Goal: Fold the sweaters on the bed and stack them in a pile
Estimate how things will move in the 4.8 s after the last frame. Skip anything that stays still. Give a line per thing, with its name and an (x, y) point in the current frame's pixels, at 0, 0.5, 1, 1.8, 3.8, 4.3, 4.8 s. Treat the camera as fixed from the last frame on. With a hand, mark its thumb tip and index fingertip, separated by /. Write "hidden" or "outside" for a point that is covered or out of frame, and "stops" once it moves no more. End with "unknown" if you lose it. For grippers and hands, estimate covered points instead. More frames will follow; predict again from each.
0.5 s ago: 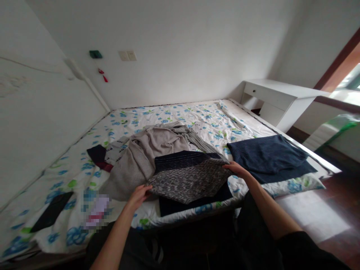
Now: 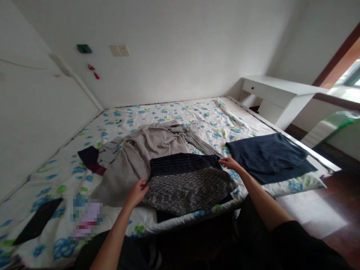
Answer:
navy and speckled gray sweater: (188, 184) (190, 181) (189, 180) (189, 180) (187, 176) (184, 181) (181, 180)
left hand: (148, 186)/(147, 181) (158, 180)/(158, 172) (179, 196)/(184, 184) (169, 178)/(170, 174) (162, 166)/(160, 166) unknown
right hand: (217, 163)/(220, 165) (214, 151)/(216, 153) (219, 172)/(223, 168) (219, 166)/(223, 166) (212, 157)/(214, 155) (264, 145)/(260, 149) (229, 145)/(229, 142)

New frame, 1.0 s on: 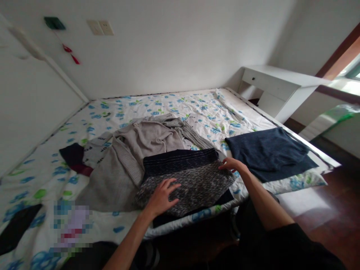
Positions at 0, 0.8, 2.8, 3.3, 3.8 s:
navy and speckled gray sweater: (186, 181) (186, 181) (184, 177) (180, 187) (177, 186)
left hand: (175, 198)/(180, 185) (164, 179)/(164, 174) (155, 167)/(154, 165) unknown
right hand: (218, 170)/(221, 166) (218, 164)/(222, 163) (210, 154)/(212, 152) (273, 145)/(266, 148) (230, 142)/(229, 138)

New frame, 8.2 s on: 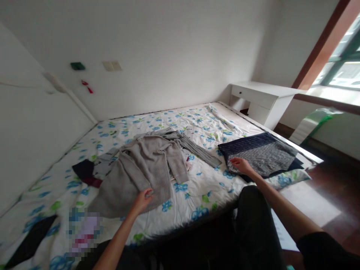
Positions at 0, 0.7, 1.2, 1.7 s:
light gray ribbed sweater: (143, 169) (143, 172) (152, 184) (171, 193)
left hand: (154, 195)/(153, 191) (151, 200)/(154, 198) (187, 211)/(187, 211) (178, 202)/(179, 199)
right hand: (233, 165)/(230, 163) (210, 194)/(207, 191) (197, 189)/(200, 195) (194, 198)/(196, 195)

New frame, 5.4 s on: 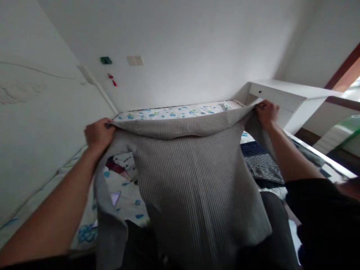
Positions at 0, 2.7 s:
left hand: (112, 126)/(107, 127) (115, 178)/(114, 176)
right hand: (258, 109)/(259, 107) (266, 153)/(270, 151)

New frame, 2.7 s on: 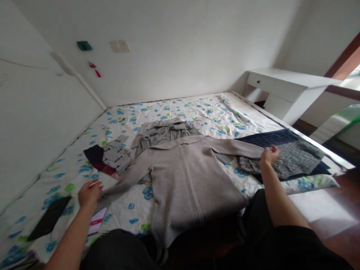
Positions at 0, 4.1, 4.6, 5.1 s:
right hand: (266, 148)/(269, 146) (271, 148)/(266, 148) (231, 188)/(236, 187) (239, 201)/(241, 195)

